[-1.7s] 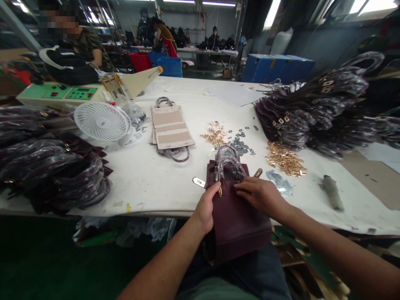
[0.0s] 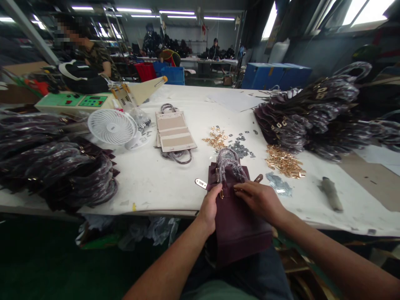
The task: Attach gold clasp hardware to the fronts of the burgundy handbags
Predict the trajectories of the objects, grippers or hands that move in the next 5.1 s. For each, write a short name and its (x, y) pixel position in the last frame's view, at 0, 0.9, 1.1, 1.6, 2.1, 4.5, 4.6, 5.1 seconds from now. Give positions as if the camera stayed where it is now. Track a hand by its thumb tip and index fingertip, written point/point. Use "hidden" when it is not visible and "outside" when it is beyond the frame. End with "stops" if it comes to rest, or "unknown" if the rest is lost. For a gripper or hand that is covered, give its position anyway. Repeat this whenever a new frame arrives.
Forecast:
burgundy handbag panel with beige backing: (240, 218) (228, 215) (221, 210) (224, 213) (229, 209) (169, 127) stops
burgundy handbag panel with beige backing: hidden hidden hidden hidden hidden hidden (235, 195) (236, 205)
left hand: (222, 185)/(229, 185) (228, 199)/(230, 195) (222, 196)/(226, 191) (226, 208)/(228, 200) unknown
right hand: (238, 192)/(234, 190) (234, 219)/(232, 199) (234, 221)/(232, 200) (239, 234)/(244, 208) (244, 238)/(246, 211) (268, 170)/(266, 169) (271, 166)/(269, 164) (263, 172)/(262, 174)

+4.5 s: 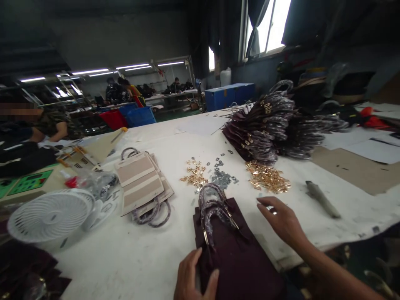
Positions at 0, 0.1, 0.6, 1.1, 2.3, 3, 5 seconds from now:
burgundy handbag panel with beige backing: hidden (236, 254) (241, 276) outside outside outside (236, 271)
gold strap clasp: hidden hidden (254, 204) (225, 268) (220, 287) (218, 287) (208, 265)
right hand: (259, 204)/(257, 202) (260, 195)/(258, 191) (255, 208)/(255, 209) (229, 275)/(227, 266) (224, 298)/(221, 286) (221, 296)/(218, 284) (255, 185)/(254, 186)

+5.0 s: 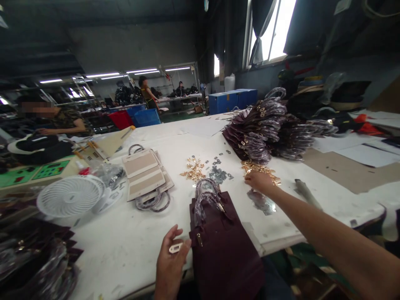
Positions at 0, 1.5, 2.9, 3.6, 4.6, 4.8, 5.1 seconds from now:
burgundy handbag panel with beige backing: (222, 246) (232, 257) (229, 263) (230, 261) (228, 257) (228, 256) (227, 259)
gold strap clasp: hidden hidden (242, 228) (241, 230) (228, 225) stops
left hand: (188, 237)/(177, 227) (230, 222)/(228, 213) (230, 224)/(227, 223) (229, 225)/(225, 226) (227, 224)/(223, 225) (226, 224)/(222, 226) (227, 226)/(221, 229)
right hand: (248, 180)/(247, 181) (247, 217)/(239, 213) (242, 225)/(241, 224) (243, 229)/(241, 224) (236, 228)/(232, 227) (235, 228)/(231, 225) (232, 232)/(229, 216)

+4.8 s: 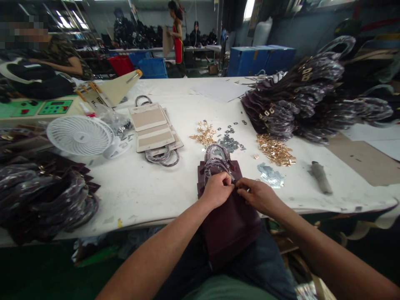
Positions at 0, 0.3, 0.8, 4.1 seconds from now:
right hand: (240, 191)/(236, 188) (237, 193)/(235, 180) (235, 189)/(235, 184) (233, 268)/(232, 264)

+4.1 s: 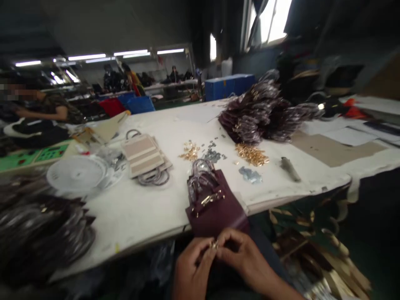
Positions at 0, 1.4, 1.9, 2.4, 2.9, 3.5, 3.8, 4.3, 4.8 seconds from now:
gold twist lock: (215, 246) (210, 231) (192, 234) (220, 194) (214, 196) hidden hidden hidden hidden
right hand: (215, 254)/(219, 255) (212, 230)/(213, 233) (196, 233)/(194, 229) (222, 195)/(218, 192) (216, 197)/(211, 197) (216, 199)/(209, 200) stops

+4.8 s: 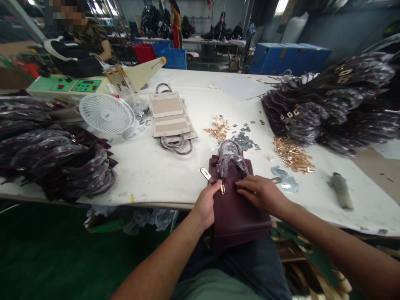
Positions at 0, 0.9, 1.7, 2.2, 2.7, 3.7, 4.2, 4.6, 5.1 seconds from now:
burgundy handbag panel with beige backing: (238, 203) (238, 206) (232, 212) (266, 228) (250, 177) (157, 122) stops
gold strap clasp: (223, 189) (224, 192) (222, 202) hidden hidden hidden hidden hidden hidden
gold twist lock: hidden hidden hidden hidden hidden hidden hidden (223, 135) (225, 159)
left hand: (224, 182)/(230, 180) (225, 184)/(231, 182) (223, 192)/(231, 191) unknown
right hand: (239, 190)/(234, 187) (239, 192)/(234, 193) (241, 203)/(232, 191) (268, 230)/(272, 185) (295, 130)/(252, 139) (226, 137)/(226, 137) (228, 137)/(227, 137) (224, 138)/(221, 138) (230, 198)/(225, 193)

